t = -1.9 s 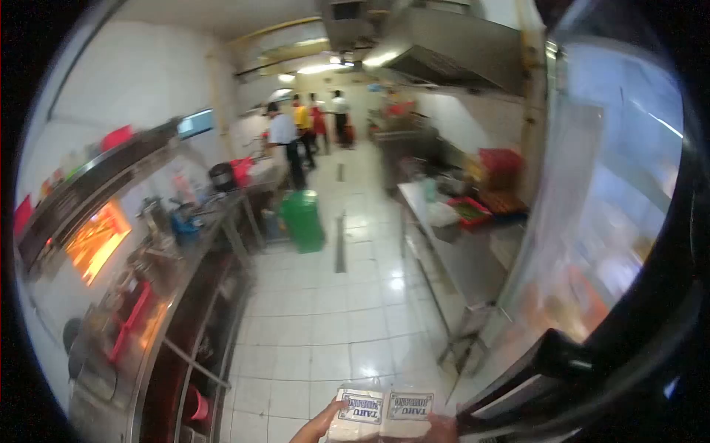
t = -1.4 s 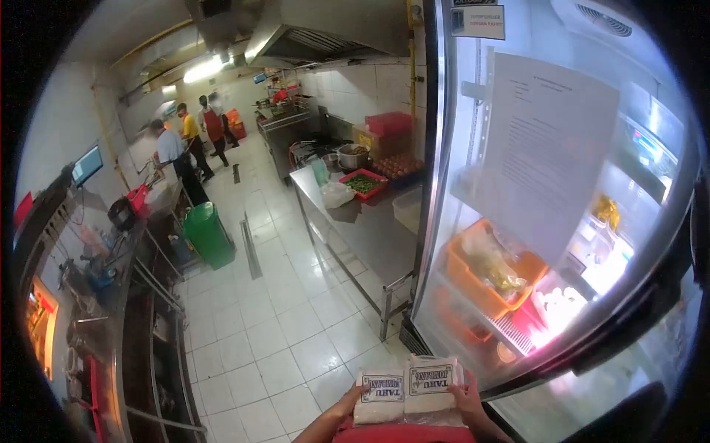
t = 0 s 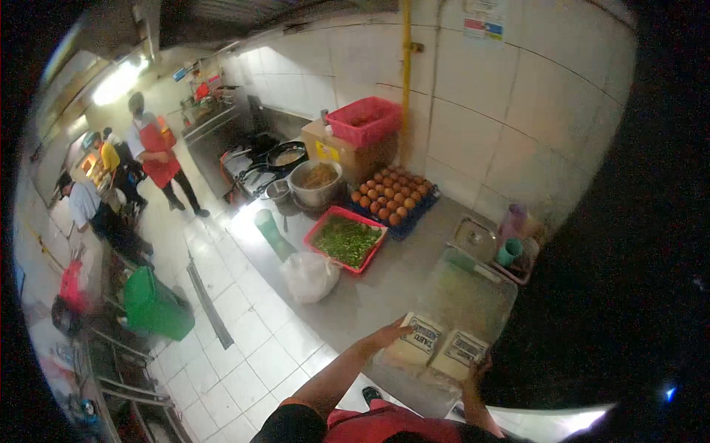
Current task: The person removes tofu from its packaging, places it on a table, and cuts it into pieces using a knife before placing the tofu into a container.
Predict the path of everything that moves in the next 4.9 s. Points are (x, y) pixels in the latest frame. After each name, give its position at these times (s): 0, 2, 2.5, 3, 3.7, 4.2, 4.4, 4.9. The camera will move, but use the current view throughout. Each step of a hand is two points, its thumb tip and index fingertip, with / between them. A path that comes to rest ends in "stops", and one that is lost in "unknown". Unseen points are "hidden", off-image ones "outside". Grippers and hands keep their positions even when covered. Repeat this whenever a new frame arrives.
kitchen knife with pale handle: hidden hidden hidden hidden outside (294, 409) (333, 374) (372, 371)
left hand: (413, 327)/(413, 316) outside unknown
right hand: (476, 356)/(488, 350) (154, 427)/(150, 421) (168, 437)/(171, 433) outside outside (301, 425)/(313, 423) (346, 397)/(357, 389) (375, 375)/(390, 367)

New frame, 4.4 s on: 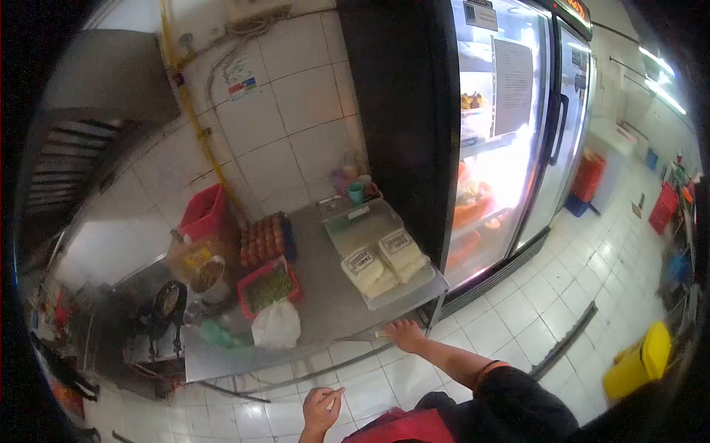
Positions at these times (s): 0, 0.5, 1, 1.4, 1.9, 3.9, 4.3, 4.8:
white tofu block: (367, 272) (366, 271) (364, 274) (363, 268) (361, 268) (351, 255) (351, 239) (358, 230)
clear printed tofu wrapper: (361, 264) (361, 263) (361, 268) (358, 260) (362, 264) (371, 260) (363, 240) (367, 259)
kitchen knife with pale handle: (368, 337) (380, 308) (383, 303) stops
left hand: (339, 394)/(344, 389) (377, 284)/(370, 276) (365, 283)/(362, 280) (350, 265)/(348, 265) (348, 255)/(334, 246) (349, 243)/(364, 242) (342, 222)/(353, 219) (345, 212)/(352, 214)
right hand: (394, 337)/(391, 325) (384, 309)/(384, 297) (388, 282)/(390, 271) (383, 259)/(381, 258) (381, 246)/(378, 248) (360, 212)/(357, 215) (364, 208)/(365, 210) (358, 223)/(364, 217)

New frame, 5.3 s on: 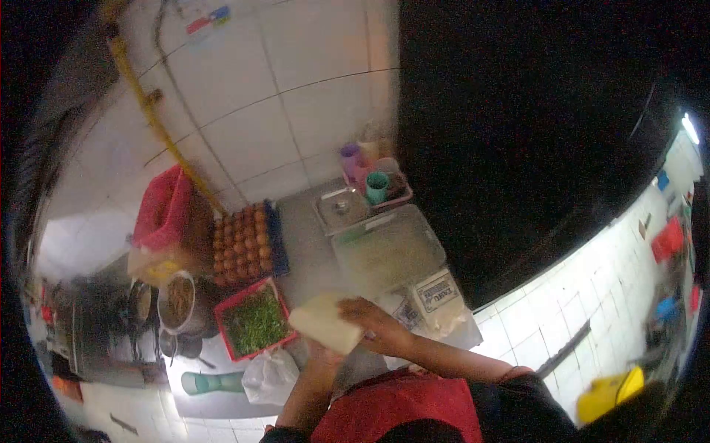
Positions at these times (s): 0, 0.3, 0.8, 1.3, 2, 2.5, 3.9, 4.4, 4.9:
white tofu block: (327, 323) (286, 367) (280, 388) (317, 355) (376, 331) (376, 330) (379, 337) stops
kitchen knife with pale handle: (384, 377) (369, 381) (372, 377) (337, 356) (383, 332) (382, 331) (399, 336) (398, 342) (389, 339)
left hand: (318, 309)/(337, 294) (274, 363)/(285, 345) (260, 384)/(265, 366) (292, 340)/(306, 321) (364, 316)/(379, 294) (388, 325)/(396, 300) (358, 312)/(384, 296) (364, 308)/(393, 295) (361, 312)/(390, 296)
right hand: (354, 331)/(344, 309) (370, 373)/(357, 361) (388, 383)/(386, 379) (362, 376)/(368, 367) (395, 361)/(405, 352) (395, 357)/(398, 351) (417, 358)/(425, 352) (414, 355)/(424, 351) (407, 349)/(410, 341)

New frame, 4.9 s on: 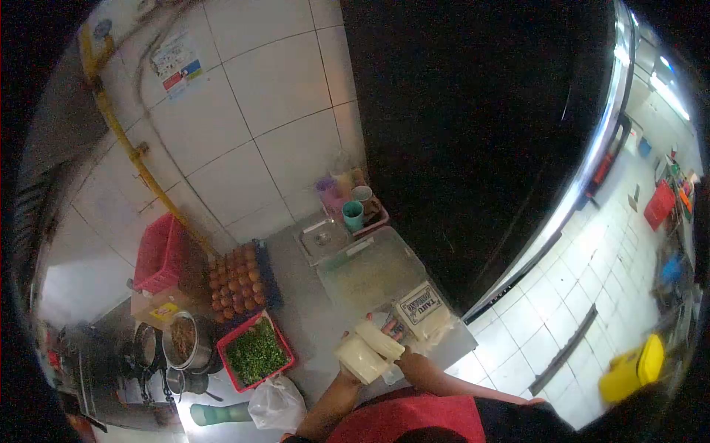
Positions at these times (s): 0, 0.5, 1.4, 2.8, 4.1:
white tofu block: (368, 350) (363, 355) (331, 410) (338, 344) (357, 289)
kitchen knife with pale handle: (383, 354) (375, 351) (335, 282) (357, 352) (421, 341)
left hand: (344, 328)/(370, 312) (367, 343)/(382, 321) (303, 400)/(323, 385) (323, 338)/(323, 329) (367, 281)/(355, 269)
right hand: (398, 361)/(401, 353) (392, 370)/(395, 356) (364, 299)/(357, 289) (376, 365)/(383, 357) (435, 362)/(442, 329)

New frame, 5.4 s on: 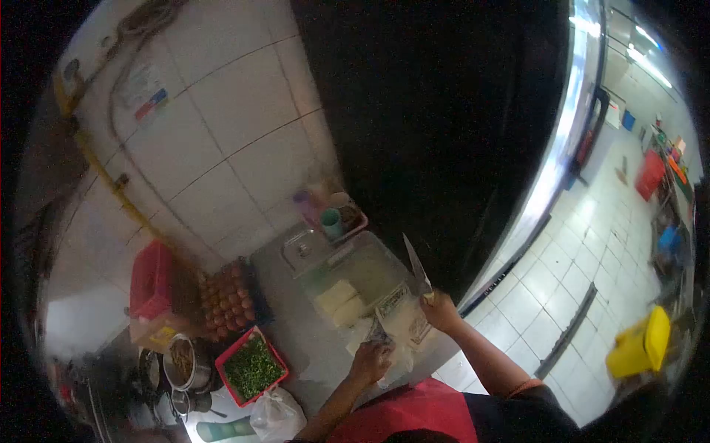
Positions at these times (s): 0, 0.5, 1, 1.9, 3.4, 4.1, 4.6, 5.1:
white tofu block: (403, 313) (383, 339) (394, 337) (398, 345) (353, 347) (353, 305) (346, 288) (342, 285)
clear printed tofu wrapper: (372, 340) (382, 373) stops
clear printed tofu wrapper: (397, 307) (377, 343) (378, 339) (402, 336) (397, 328) (399, 306) (391, 300) (407, 312)
kitchen knife with pale handle: (419, 271) (372, 263) (381, 295) (420, 327) (372, 276) (371, 249) (412, 240) (384, 261)
left hand: (389, 355)/(388, 342) (361, 336)/(346, 330) (341, 336)/(345, 334) (369, 334)/(371, 336) (343, 334)/(346, 334) (329, 297)/(345, 287) (327, 277)/(344, 274) (321, 279)/(338, 272)
right hand: (420, 297)/(425, 294) (369, 305)/(373, 302) (388, 316)/(396, 305) (414, 332)/(413, 335) (374, 302)/(376, 306) (357, 264)/(357, 265) (402, 278)/(407, 271) (370, 304)/(379, 293)

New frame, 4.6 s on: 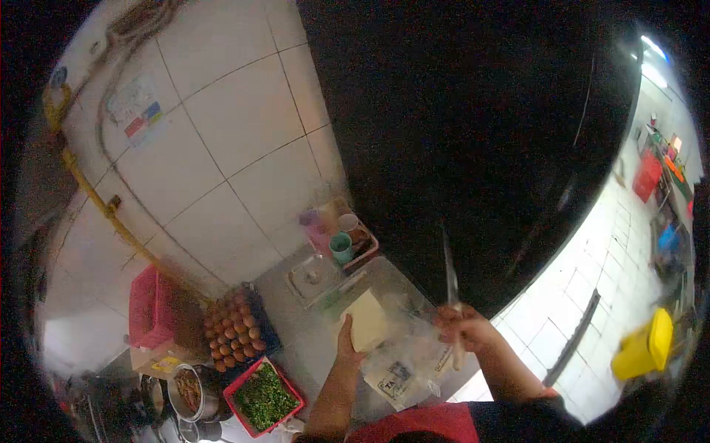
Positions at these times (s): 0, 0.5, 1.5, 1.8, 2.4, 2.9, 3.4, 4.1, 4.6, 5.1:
white tofu block: (366, 321) (362, 318) (389, 360) (391, 364) (396, 371) (396, 373) (399, 387) (391, 382) (394, 385) (395, 387)
clear printed tofu wrapper: (437, 352) (441, 352) (456, 372) stops
kitchen knife with pale handle: (451, 282) (411, 296) (404, 356) (408, 373) (412, 381) (405, 376) (429, 361) (421, 371) (414, 376) (410, 387)
left hand: (347, 312)/(364, 308) (341, 315)/(358, 306) (365, 356)/(380, 339) (364, 358)/(381, 344) (369, 364)/(387, 351) (383, 369)/(389, 353) (371, 371)/(396, 357) stops
right hand: (443, 324)/(446, 315) (398, 343)/(405, 329) (421, 381)/(430, 367) (429, 393)/(436, 384) (427, 396)/(435, 388) (422, 393)/(424, 387) (418, 380)/(424, 365) (430, 390)/(435, 376) (432, 389)/(436, 382) (425, 393)/(433, 381)

